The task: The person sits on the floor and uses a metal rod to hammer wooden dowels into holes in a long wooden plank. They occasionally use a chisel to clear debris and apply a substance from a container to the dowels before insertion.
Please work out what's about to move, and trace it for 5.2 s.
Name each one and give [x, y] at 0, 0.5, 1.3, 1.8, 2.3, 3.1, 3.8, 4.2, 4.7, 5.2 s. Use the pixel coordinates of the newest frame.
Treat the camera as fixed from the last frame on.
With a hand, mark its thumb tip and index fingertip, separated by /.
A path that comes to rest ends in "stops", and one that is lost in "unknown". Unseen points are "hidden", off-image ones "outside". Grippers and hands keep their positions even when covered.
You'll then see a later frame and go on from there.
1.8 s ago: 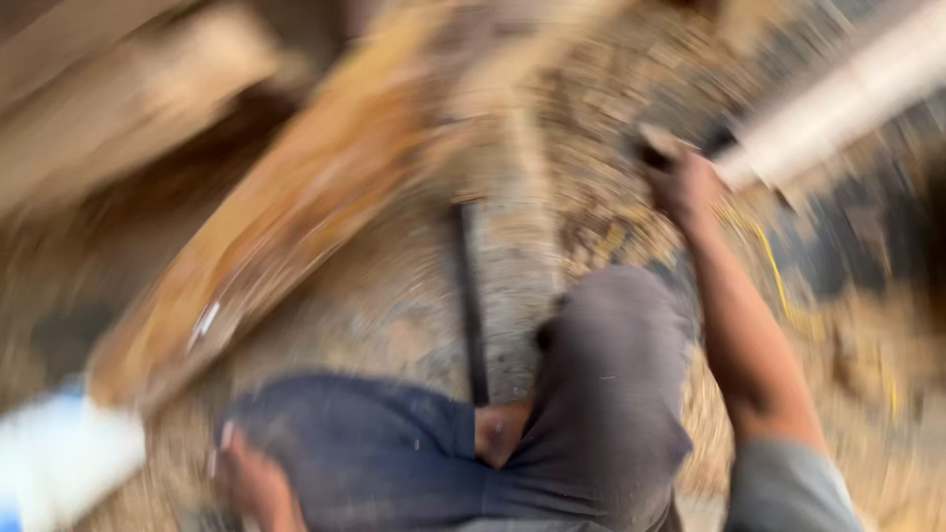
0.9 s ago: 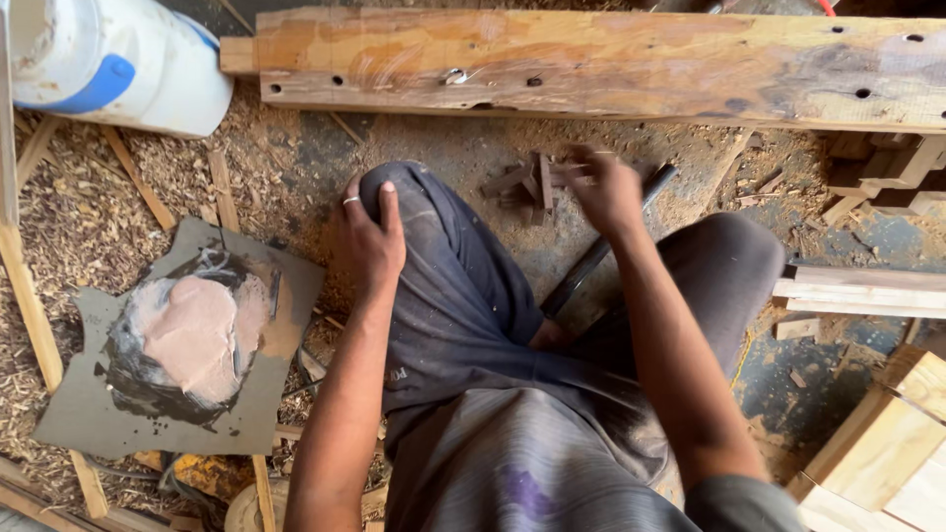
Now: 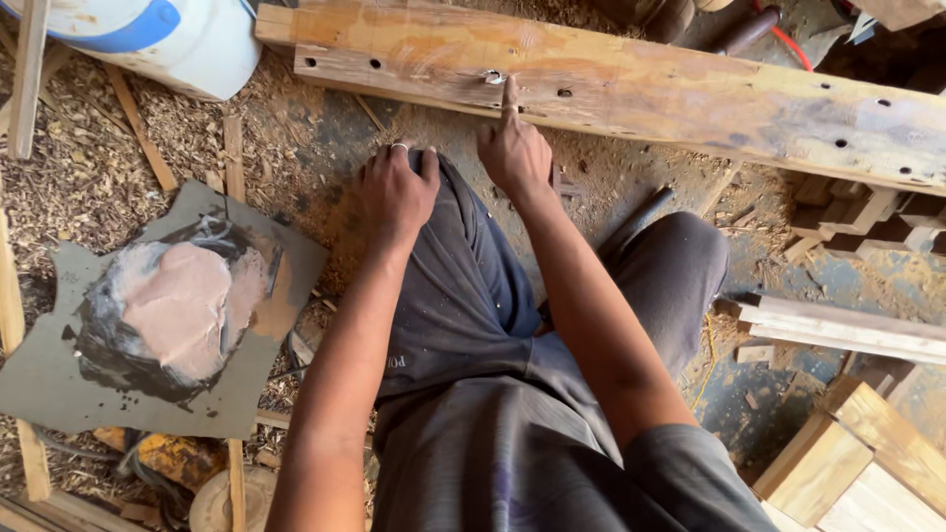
metal rod: [628, 232] [628, 232] [628, 232] [628, 232] [628, 232] [608, 246] [573, 157] [457, 144] [467, 145] [479, 141]
left hand: [430, 148]/[411, 143] [432, 149]/[415, 151] [430, 148]/[417, 154] [428, 149]/[417, 155] [426, 148]/[414, 161] [426, 141]/[412, 146] [338, 7]/outside [336, 30]/[286, 8] stops
right hand: [492, 127]/[521, 72] [481, 134]/[514, 81] [541, 74]/[514, 72] [530, 74]/[501, 59] [532, 79]/[494, 63] [576, 267]/[600, 267] [581, 235]/[591, 224] [505, 203]/[517, 195] [508, 204]/[525, 201] [518, 196]/[544, 177]

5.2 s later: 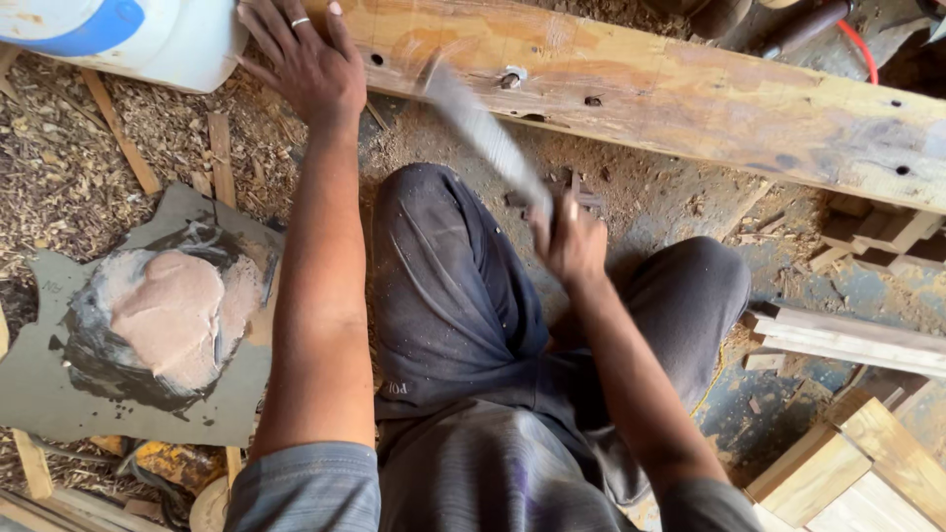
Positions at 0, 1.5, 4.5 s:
metal rod: [492, 142] [575, 117] [620, 277]
right hand: [532, 205]/[562, 183] [568, 216]/[590, 189] [577, 310]/[577, 303]

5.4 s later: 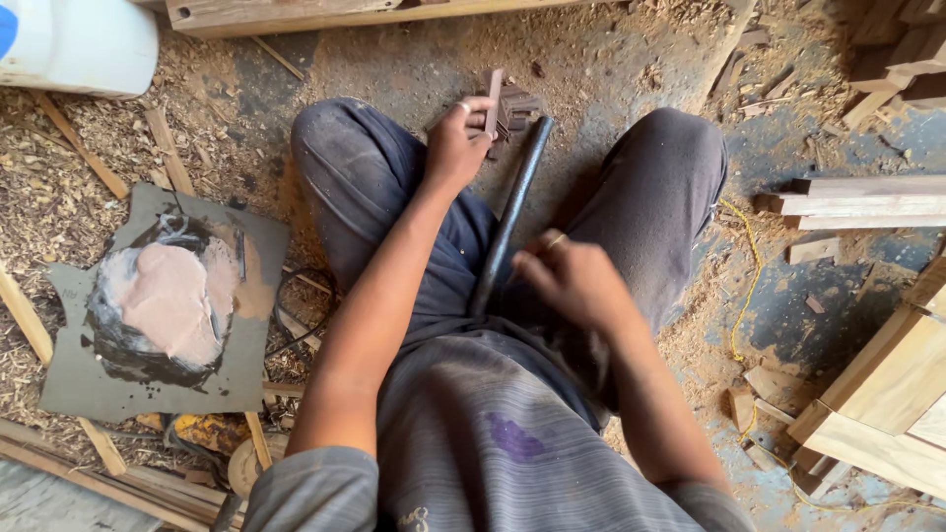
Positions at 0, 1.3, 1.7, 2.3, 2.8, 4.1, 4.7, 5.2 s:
long dark wooden strip: [494, 102] [435, 52] stops
light pointed wooden dowel: hidden hidden hidden [471, 75] [489, 80] outside outside outside
left hand: [489, 134]/[492, 103] [462, 122]/[451, 95] [481, 135]/[484, 107] [465, 93]/[457, 90] [470, 91]/[465, 81] outside outside [103, 6]/[103, 2]
right hand: [518, 263]/[533, 256] [556, 95]/[564, 79] [516, 120]/[528, 89] [544, 92]/[541, 83] [523, 127]/[529, 114] [528, 171]/[534, 153] [523, 173]/[530, 154] [518, 184]/[524, 165]

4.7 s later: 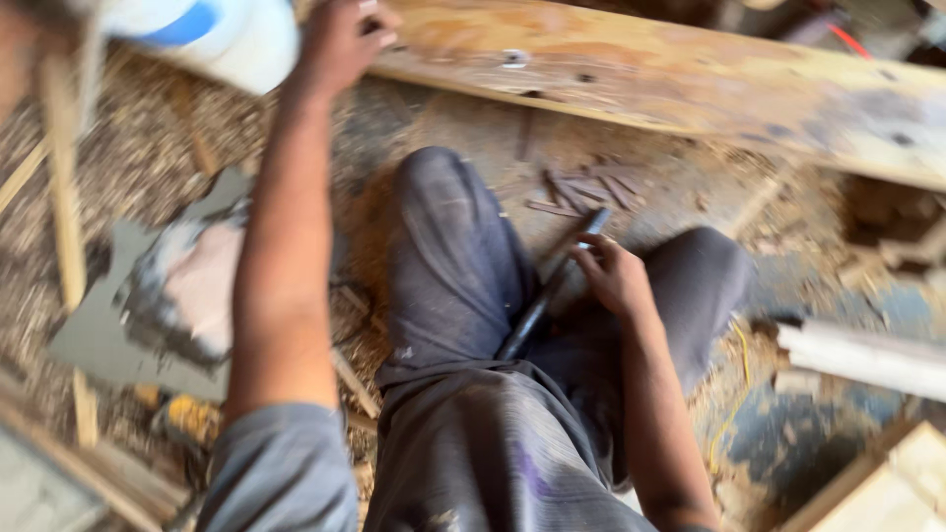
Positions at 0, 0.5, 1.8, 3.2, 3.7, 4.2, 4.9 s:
metal rod: [553, 285] [551, 287] [548, 283] [546, 287] [523, 290] [496, 306] [918, 268]
light pointed wooden dowel: [387, 41] [321, 27] outside [935, 135] [904, 139] [906, 131] [901, 128]
left hand: [396, 33]/[394, 20] [281, 25]/[281, 21] outside [887, 104]/[886, 91] [894, 114]/[870, 112] [892, 129]/[883, 106] [890, 138]/[877, 126]
right hand: [574, 251]/[581, 236] [564, 259]/[570, 243] [563, 254]/[572, 238] [576, 228]/[575, 223] [558, 233]/[565, 226] [508, 279]/[541, 248] [821, 320]/[792, 318]

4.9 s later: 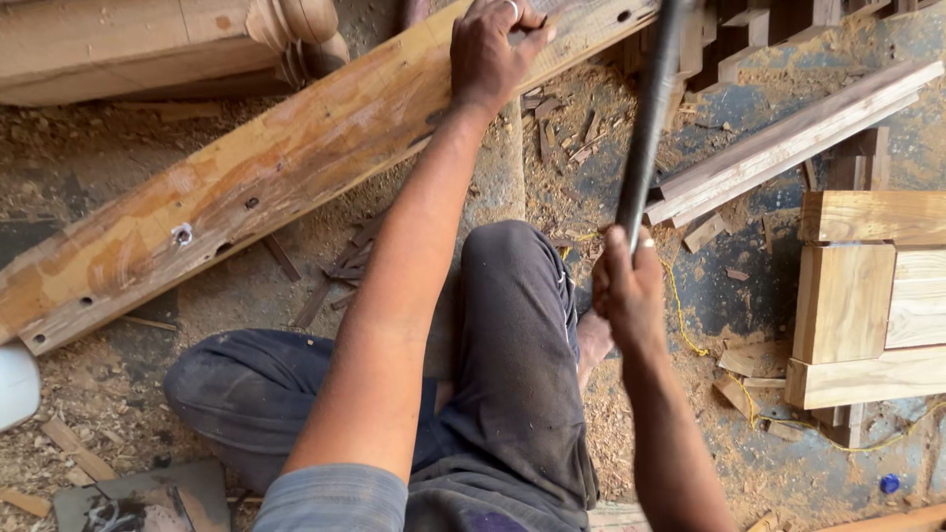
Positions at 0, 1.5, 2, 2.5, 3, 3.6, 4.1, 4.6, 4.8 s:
metal rod: [649, 126] [623, 80] [578, 88] [612, 55] [579, 87] [650, 73] [599, 97] [662, 81] [549, 90]
left hand: [554, 27]/[534, 27] [434, 98]/[364, 49] [436, 96]/[367, 51] [440, 92]/[373, 51] [439, 92]/[374, 50] [431, 89]/[367, 50] stops
right hand: [610, 232]/[598, 238] [641, 163]/[624, 174] [644, 171]/[644, 194] [665, 146]/[662, 178] [643, 164]/[648, 196] [686, 138]/[670, 176] [614, 184]/[597, 210] [652, 154]/[646, 163] [597, 165]/[620, 163]

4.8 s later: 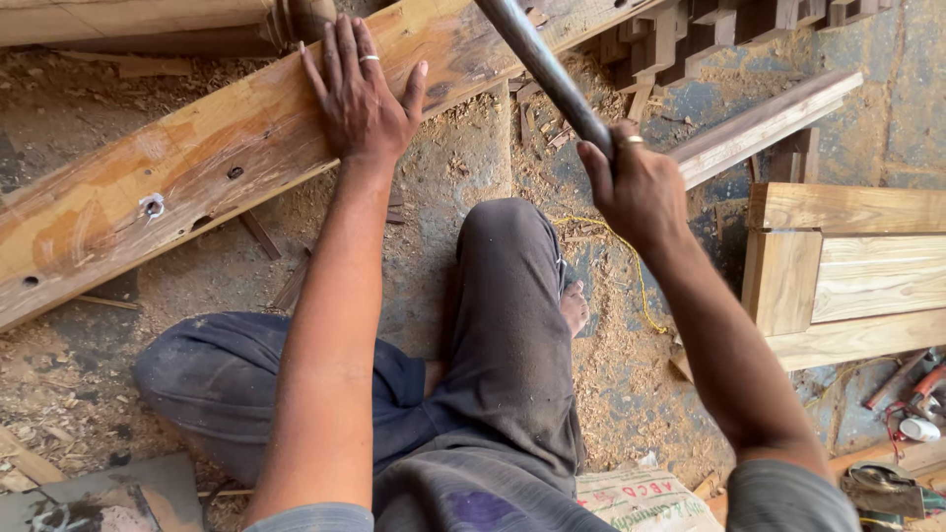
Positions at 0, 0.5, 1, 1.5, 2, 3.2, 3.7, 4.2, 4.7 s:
metal rod: [547, 71] [454, 76] [427, 86] [488, 82] [525, 111] [535, 194] [630, 230] [796, 293] [674, 234]
left hand: [419, 64]/[353, 21] [422, 71]/[360, 31] [422, 77]/[364, 43] [419, 63]/[355, 16] [418, 68]/[355, 20] [290, 226]/[222, 200] [275, 392]/[213, 383] [299, 357]/[224, 340] [376, 244]/[340, 215]
right hand: [592, 147]/[610, 146] [551, 158]/[565, 147] [527, 166]/[549, 161] [547, 167]/[567, 174] [555, 178]/[580, 184] [548, 273]/[575, 281] [615, 312]/[618, 297] [704, 368]/[690, 363] [649, 291]/[642, 306]

